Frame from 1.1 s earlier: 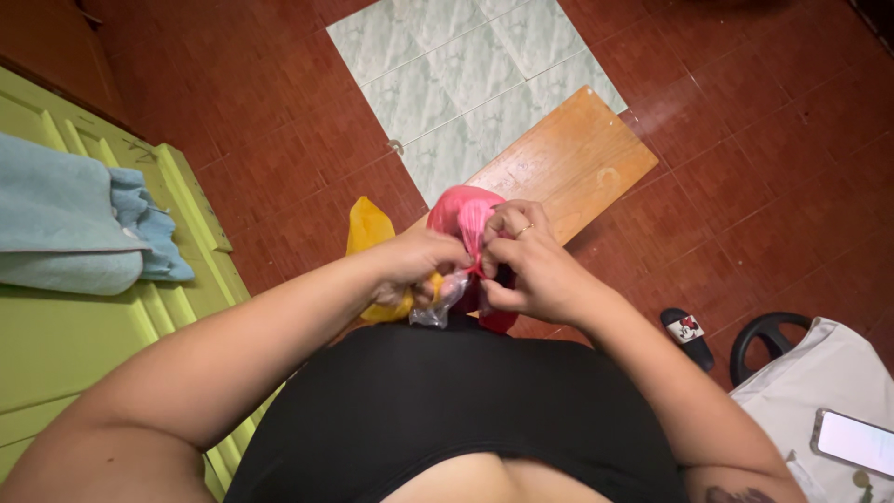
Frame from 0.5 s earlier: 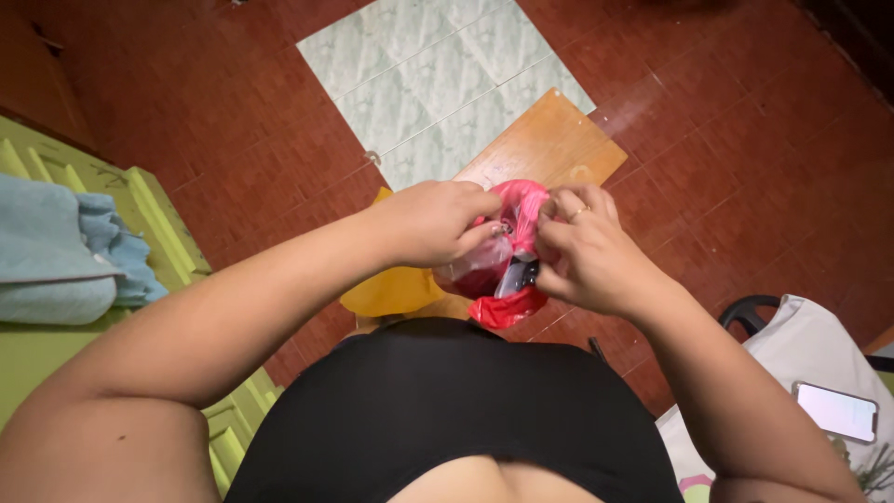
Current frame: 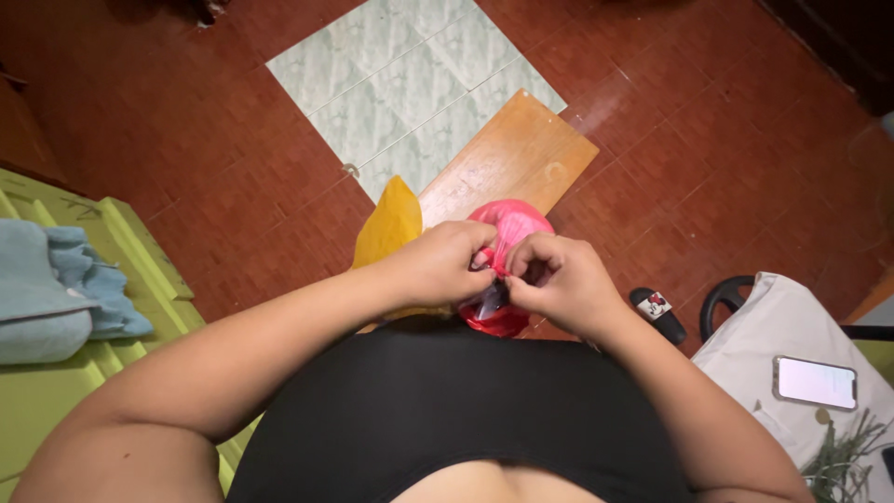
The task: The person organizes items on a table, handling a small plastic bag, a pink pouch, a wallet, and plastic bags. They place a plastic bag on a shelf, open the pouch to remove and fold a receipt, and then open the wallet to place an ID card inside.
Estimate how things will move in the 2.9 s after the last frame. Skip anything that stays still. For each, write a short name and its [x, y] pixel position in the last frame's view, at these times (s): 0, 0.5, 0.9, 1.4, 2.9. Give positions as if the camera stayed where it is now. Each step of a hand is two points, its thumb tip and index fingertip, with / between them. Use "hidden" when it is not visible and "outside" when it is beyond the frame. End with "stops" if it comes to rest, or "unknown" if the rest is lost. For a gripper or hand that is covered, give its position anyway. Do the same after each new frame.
pink-red plastic bag: [506, 251] [491, 253] [497, 245] [503, 240] [482, 231]
yellow plastic bag: [388, 235] [378, 249] [392, 240] [386, 231] [369, 241]
left hand: [490, 275]/[473, 260] [498, 280]/[484, 269] [500, 282]/[490, 276] [501, 275]/[496, 269] [497, 261]/[479, 262]
right hand: [512, 285]/[520, 278] [520, 271]/[516, 240] [517, 286]/[536, 255] [521, 277]/[522, 256] [497, 282]/[506, 262]

